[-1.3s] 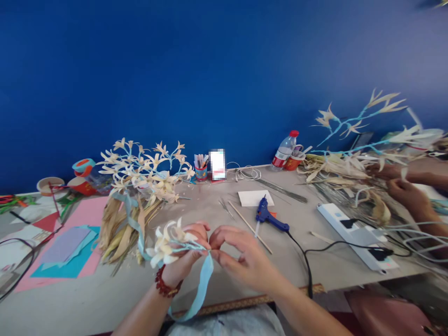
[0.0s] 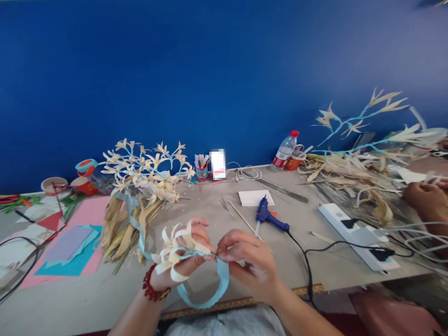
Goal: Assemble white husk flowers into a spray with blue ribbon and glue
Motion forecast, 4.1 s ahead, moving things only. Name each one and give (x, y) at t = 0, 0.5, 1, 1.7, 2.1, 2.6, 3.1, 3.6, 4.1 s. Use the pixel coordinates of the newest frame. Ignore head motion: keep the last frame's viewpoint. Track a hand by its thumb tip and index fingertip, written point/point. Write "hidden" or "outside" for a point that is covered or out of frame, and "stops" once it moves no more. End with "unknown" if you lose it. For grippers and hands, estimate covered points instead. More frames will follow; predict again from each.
white husk flower spray with blue stems: (181, 250) (187, 235) (196, 218) (193, 225) (194, 220) (187, 232) (162, 230) (166, 231) (180, 231)
light blue ribbon: (216, 295) (222, 281) (213, 274) (216, 278) (213, 280) (208, 282) (190, 283) (182, 278) (197, 266)
left hand: (210, 254)/(201, 250) (212, 253)/(216, 252) (213, 239)/(212, 239) (212, 244)/(212, 248) (208, 242)/(211, 244) (201, 242)/(206, 242) (187, 242)/(193, 244) (186, 245)/(192, 249) (198, 246)/(203, 251)
right hand: (223, 260)/(222, 266) (220, 256)/(224, 253) (224, 250)/(218, 254) (220, 249)/(227, 248) (219, 248)/(221, 249) (217, 249)/(215, 246) (205, 325)/(201, 318) (208, 214)/(207, 217) (271, 221)/(268, 210)

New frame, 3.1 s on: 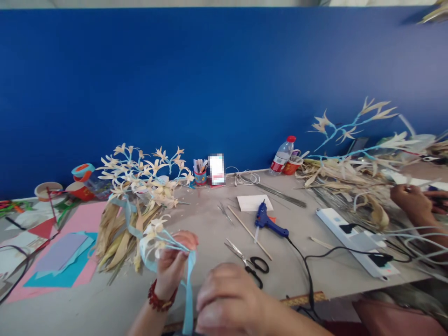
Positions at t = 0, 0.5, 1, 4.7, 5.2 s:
white husk flower spray with blue stems: (161, 238) (165, 239) (179, 238) hidden hidden
light blue ribbon: (189, 294) (181, 289) (196, 275) hidden hidden
blue hot glue gun: (267, 220) (267, 220) (264, 217) (253, 282) (255, 283)
left hand: (187, 250)/(192, 253) (185, 254)/(192, 257) (198, 254)/(202, 259) unknown
right hand: outside/(201, 332) (208, 221)/(207, 223) (270, 227)/(267, 216) (253, 295)/(252, 287) (254, 296)/(256, 291)

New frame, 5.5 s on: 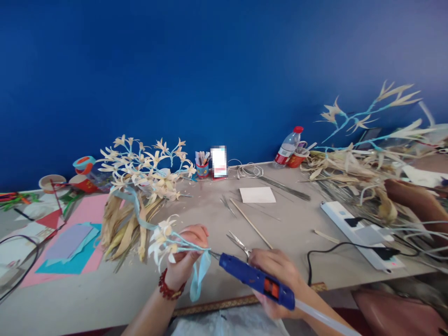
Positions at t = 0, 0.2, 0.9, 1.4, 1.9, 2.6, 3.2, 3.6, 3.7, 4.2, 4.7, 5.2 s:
white husk flower spray with blue stems: hidden hidden (165, 242) (161, 244) (157, 247) (185, 231) (189, 224) (192, 220) (192, 221) (192, 221) (191, 221) (186, 222)
light blue ribbon: hidden hidden (195, 279) (189, 282) (183, 284) (206, 278) (211, 280) (208, 277) (207, 278) (203, 275) (202, 274) (205, 270)
blue hot glue gun: (258, 279) (260, 279) (271, 223) (263, 209) (268, 210) stops
single white husk flower: hidden hidden hidden hidden hidden (226, 208) (223, 224) (215, 220) (212, 220) (205, 224) (200, 223) (194, 225)
right hand: (256, 287)/(252, 277) (257, 285)/(254, 277) (271, 230)/(273, 228) (268, 216)/(269, 207) (183, 197)/(184, 192) (227, 220)/(228, 218) (228, 244)/(231, 241) (220, 242)/(223, 238) (219, 242)/(222, 238) (215, 245)/(216, 241) (214, 248)/(218, 240) (221, 245)/(216, 240)

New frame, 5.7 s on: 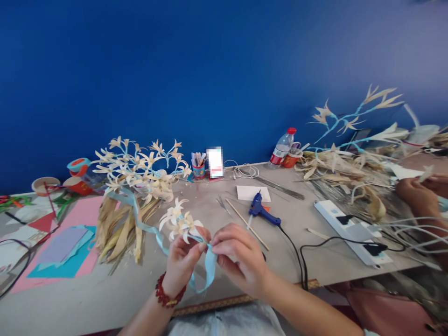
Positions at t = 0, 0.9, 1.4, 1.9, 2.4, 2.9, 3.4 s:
white husk flower spray with blue stems: (182, 223) (189, 224) (190, 225) (193, 224) (193, 228) stops
light blue ribbon: (209, 270) (217, 263) (219, 263) stops
single white husk flower: (189, 226) (198, 233) (201, 235) (202, 235) (202, 245) (202, 241) (201, 246)
left hand: (205, 241)/(204, 243) (209, 248)/(208, 249) (212, 245)/(210, 249) (212, 247)/(206, 249) (209, 251)/(205, 251) stops
right hand: (219, 254)/(212, 256) (223, 245)/(224, 244) (221, 251)/(220, 249) (223, 252)/(224, 250) (225, 258)/(226, 252) (222, 253)/(224, 249) (223, 257)/(225, 251)

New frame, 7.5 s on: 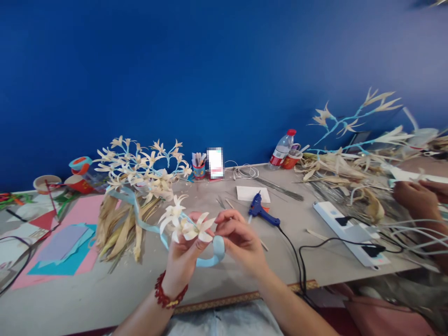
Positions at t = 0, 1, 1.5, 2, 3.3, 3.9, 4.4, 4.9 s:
white husk flower spray with blue stems: (185, 223) (185, 223) (181, 226) (190, 214) (184, 238) (187, 233) stops
light blue ribbon: (216, 253) (216, 253) (223, 266) (217, 256) (223, 251) (222, 251) (221, 254) (215, 254)
left hand: (208, 234)/(209, 233) (209, 239)/(210, 243) unknown
right hand: (219, 238)/(217, 239) (217, 244)/(217, 240) (213, 244)/(212, 241) (217, 240)/(216, 239) (226, 241)/(226, 241) (220, 242)/(221, 241) (223, 243)/(220, 240) (222, 246)/(217, 241)

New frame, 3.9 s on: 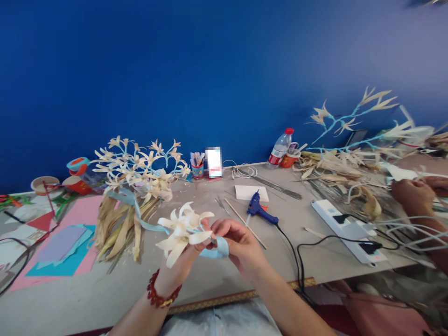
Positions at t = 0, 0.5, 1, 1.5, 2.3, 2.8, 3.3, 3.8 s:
white husk flower spray with blue stems: (185, 232) (183, 231) (184, 231) (181, 216) (181, 208) (180, 213) (178, 217) (177, 212)
light blue ribbon: (220, 250) (219, 253) (212, 253) (218, 255) (205, 255) (203, 256) stops
left hand: (207, 237)/(211, 238) (208, 237)/(208, 234) (209, 238)/(211, 237) (206, 231)/(206, 232) (203, 223)/(203, 220) (202, 224)/(203, 223) (200, 227)/(203, 229) (199, 227)/(200, 225)
right hand: (218, 241)/(218, 240) (220, 242)/(218, 239) (220, 245)/(215, 240) (214, 235)/(217, 235) (213, 229)/(206, 228) (211, 231)/(203, 230) (205, 230)/(206, 233) (204, 229)/(207, 232)

